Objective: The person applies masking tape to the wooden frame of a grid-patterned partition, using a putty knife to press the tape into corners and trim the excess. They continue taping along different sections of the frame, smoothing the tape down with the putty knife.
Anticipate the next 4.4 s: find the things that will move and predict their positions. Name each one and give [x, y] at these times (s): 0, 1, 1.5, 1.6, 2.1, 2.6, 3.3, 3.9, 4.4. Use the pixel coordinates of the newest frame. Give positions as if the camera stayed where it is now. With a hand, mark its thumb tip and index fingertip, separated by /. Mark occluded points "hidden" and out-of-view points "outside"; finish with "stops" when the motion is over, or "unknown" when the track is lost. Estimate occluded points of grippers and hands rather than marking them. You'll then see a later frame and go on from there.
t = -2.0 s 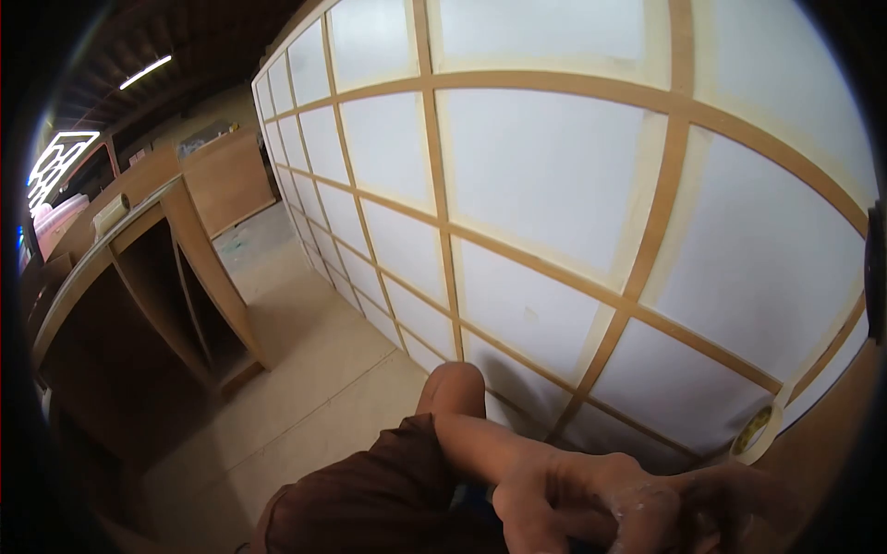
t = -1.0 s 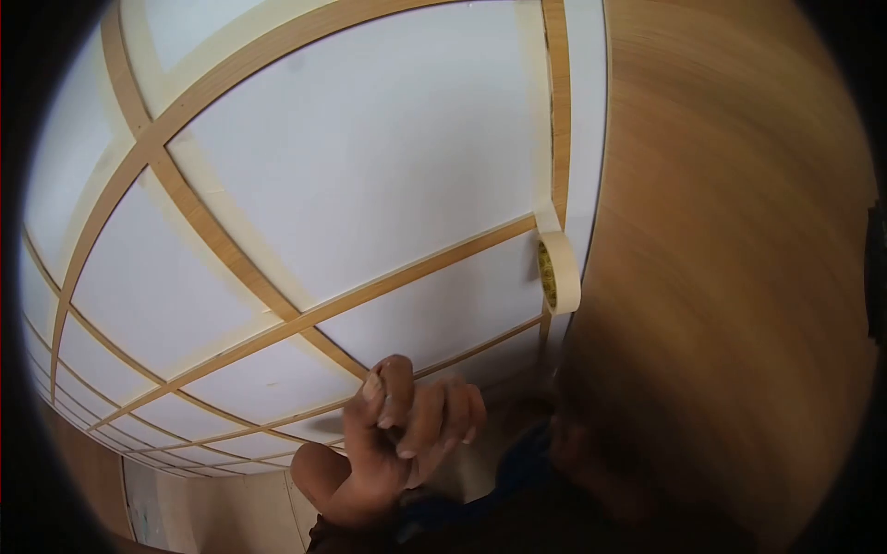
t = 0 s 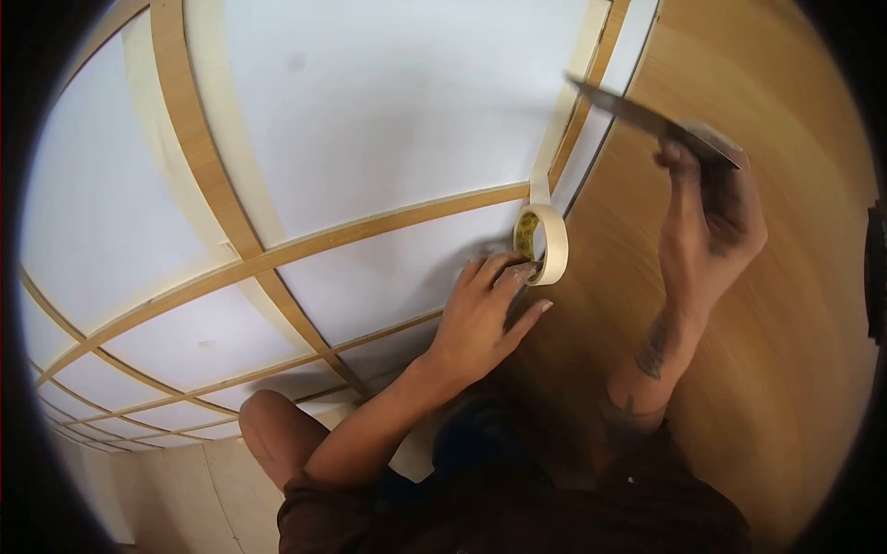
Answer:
masking tape roll: [541, 244] [531, 256] [531, 265] [533, 264] [549, 239] [549, 239] [544, 235] [544, 236] [491, 255]
metal putty knife: [649, 120] [525, 183] [522, 215] [522, 214] [522, 155] [518, 169] [521, 182] stops
left hand: [539, 303]/[529, 265] [527, 293]/[528, 274] [530, 292]/[531, 272] [532, 293]/[533, 274] [538, 286]/[538, 262] [540, 287]/[539, 262] [541, 280]/[537, 255] [549, 281]/[548, 257] [480, 285]/[486, 273]
right hand: [669, 148]/[675, 125] [571, 238]/[550, 193] [571, 257]/[552, 218] [572, 254]/[552, 216] [569, 149]/[560, 136] [570, 168]/[561, 152] [563, 178]/[556, 170] [566, 185]/[554, 172] [569, 185]/[558, 175]

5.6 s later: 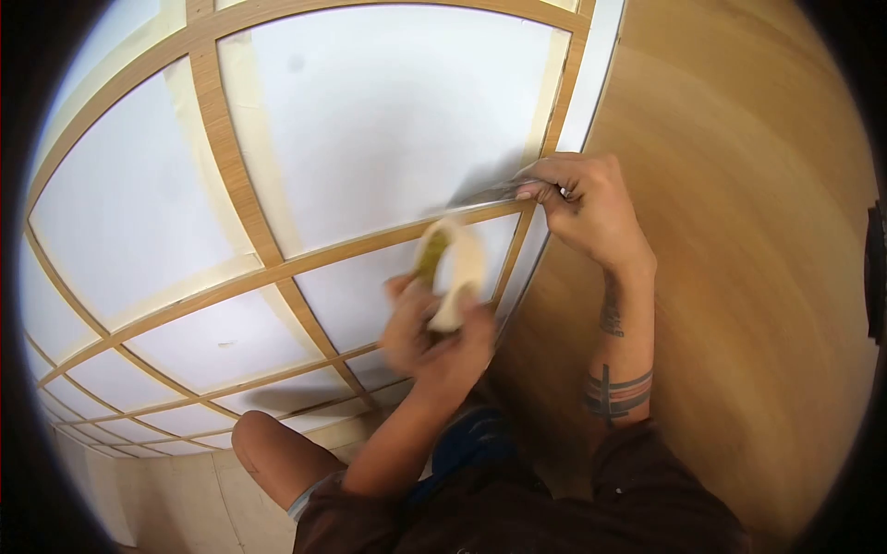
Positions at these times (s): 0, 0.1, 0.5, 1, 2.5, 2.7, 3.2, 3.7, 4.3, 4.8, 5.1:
masking tape roll: [450, 270] [443, 307] [456, 314] [411, 343] [398, 345] [412, 346] [436, 353] [415, 383] [416, 387] [415, 386] [413, 374]
metal putty knife: [499, 191] [498, 191] [524, 166] [527, 154] [513, 369] [507, 387] [493, 397] [478, 408] [458, 408] [446, 404] [445, 415]
left hand: [466, 280]/[458, 291] [447, 322]/[437, 338] [456, 332]/[438, 332] [410, 361]/[396, 362] [391, 379]/[382, 375] [405, 381]/[395, 377] [390, 348]/[395, 337] [410, 358]/[409, 350] [402, 354]/[398, 350] stops
right hand: [541, 184]/[526, 175] [540, 185]/[525, 176] [556, 162]/[551, 150] [546, 166]/[544, 147] [461, 302]/[443, 314] [450, 316]/[442, 316] [438, 339]/[433, 335] [423, 356]/[422, 352] [417, 358]/[419, 349] stops

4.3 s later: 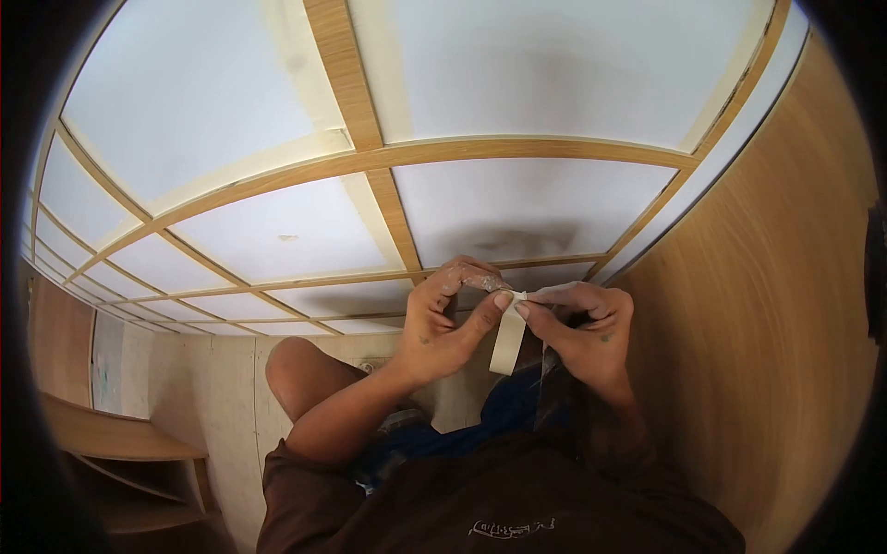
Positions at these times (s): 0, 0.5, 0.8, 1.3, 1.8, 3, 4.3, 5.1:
masking tape roll: [509, 341] [509, 339] [512, 325] [513, 352] [521, 345] [477, 367] [298, 177] [304, 185]
metal putty knife: [549, 381] [538, 373] [533, 387] [567, 389] [577, 379] [644, 363] [660, 245] [667, 244]
left hand: [505, 296]/[502, 290] [501, 300]/[499, 293] [501, 298]/[496, 292] [505, 313]/[510, 306] [510, 314]/[513, 307] [503, 434]/[484, 422] [359, 167]/[317, 203] [360, 182]/[318, 209]
right hand: [522, 306]/[527, 295] [522, 302]/[525, 290] [522, 311]/[527, 293] [530, 325]/[531, 296] [552, 326]/[547, 311] [695, 256]/[697, 263] [689, 151]/[696, 146] [691, 150]/[699, 144]

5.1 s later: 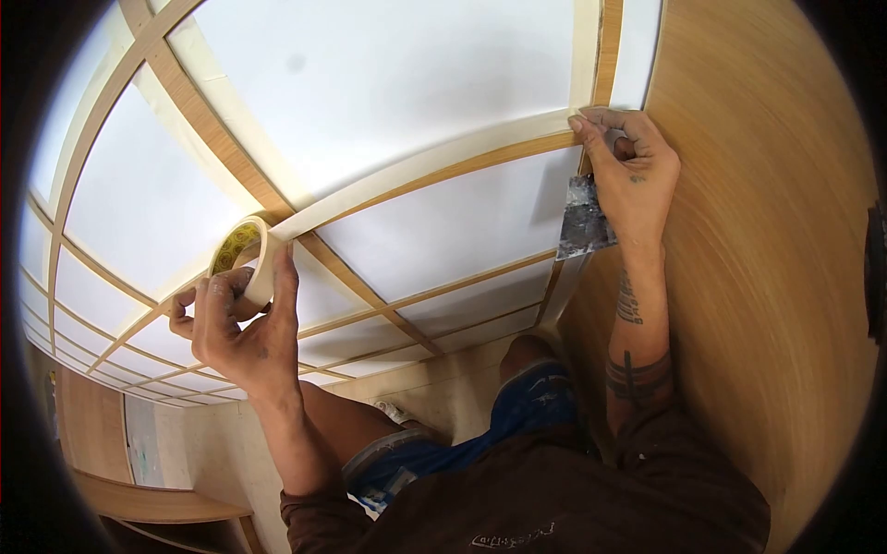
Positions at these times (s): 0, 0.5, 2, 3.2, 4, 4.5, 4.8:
masking tape roll: [244, 262] [240, 263] [241, 263] [245, 318] [270, 247] stops
metal putty knife: [585, 222] [584, 221] [583, 237] [592, 259] [595, 264] [572, 281] [541, 292]
left hand: [283, 249]/[256, 276] [281, 250]/[253, 277] [281, 243]/[260, 273] [273, 297]/[251, 337] [288, 224]/[255, 261] stops
right hand: [579, 120]/[588, 110] [579, 121]/[585, 112] [600, 144]/[592, 120] [593, 140]/[587, 121] [595, 155]/[584, 122] [563, 162]/[553, 132] [519, 173]/[502, 140]

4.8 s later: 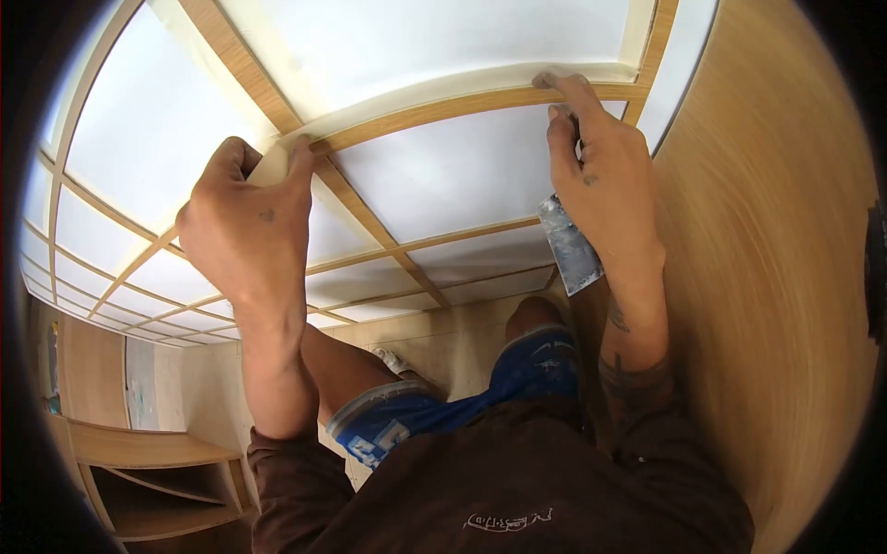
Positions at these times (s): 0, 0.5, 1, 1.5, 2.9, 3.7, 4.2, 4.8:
masking tape roll: [272, 165] [272, 166] [276, 160] [262, 180] [260, 171] [238, 210] [260, 171] [268, 170]
metal putty knife: [570, 247] [564, 247] [517, 254] [544, 246] [535, 254] [539, 245] [529, 252] [508, 256]
left hand: [302, 141]/[259, 184] [296, 148]/[257, 185] [295, 150]/[262, 175] [292, 155]/[255, 194] [286, 152]/[249, 192] [275, 175]/[238, 219] [286, 149]/[250, 189] [289, 156]/[254, 184]
right hand: [561, 116]/[546, 80] [548, 110]/[531, 75] [475, 128]/[456, 93] [503, 114]/[489, 83] [490, 122]/[472, 87] [491, 115]/[472, 81] [480, 124]/[461, 89] [450, 130]/[430, 95]

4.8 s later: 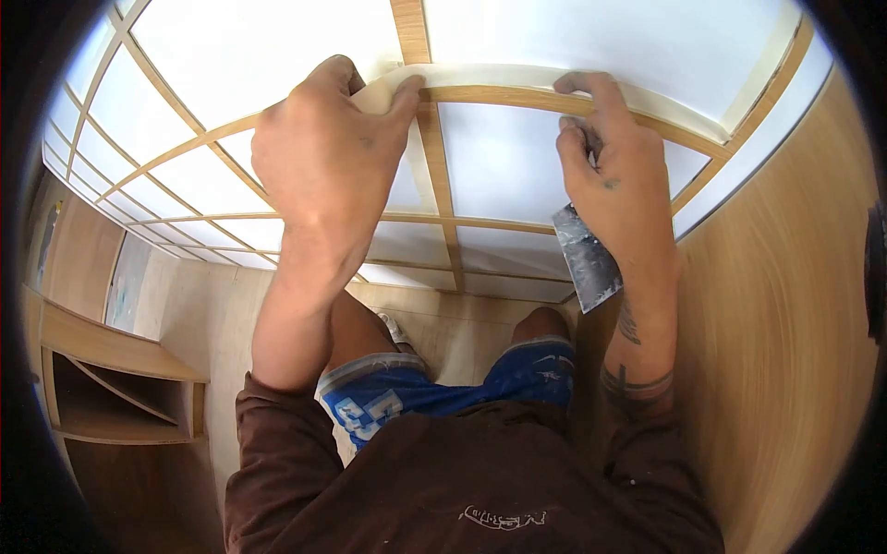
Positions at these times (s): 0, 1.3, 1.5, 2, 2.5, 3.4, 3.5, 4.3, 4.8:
masking tape roll: [378, 93] [382, 92] [383, 92] [347, 130] [379, 90] [382, 93] stops
metal putty knife: [588, 259] [579, 258] [568, 257] [614, 257] [605, 258] [565, 257] [559, 256] [542, 256] [600, 264]
left hand: [407, 88]/[355, 102] [407, 86]/[360, 97] [409, 86]/[359, 98] [403, 109]/[337, 141] [406, 83]/[354, 92] [408, 82]/[358, 103] stops
right hand: [572, 126]/[565, 88] [559, 127]/[549, 89] [542, 125]/[531, 86] [606, 118]/[598, 78] [595, 122]/[587, 86] [541, 122]/[528, 86] [532, 120]/[516, 84] [496, 124]/[476, 89] [588, 127]/[577, 92]

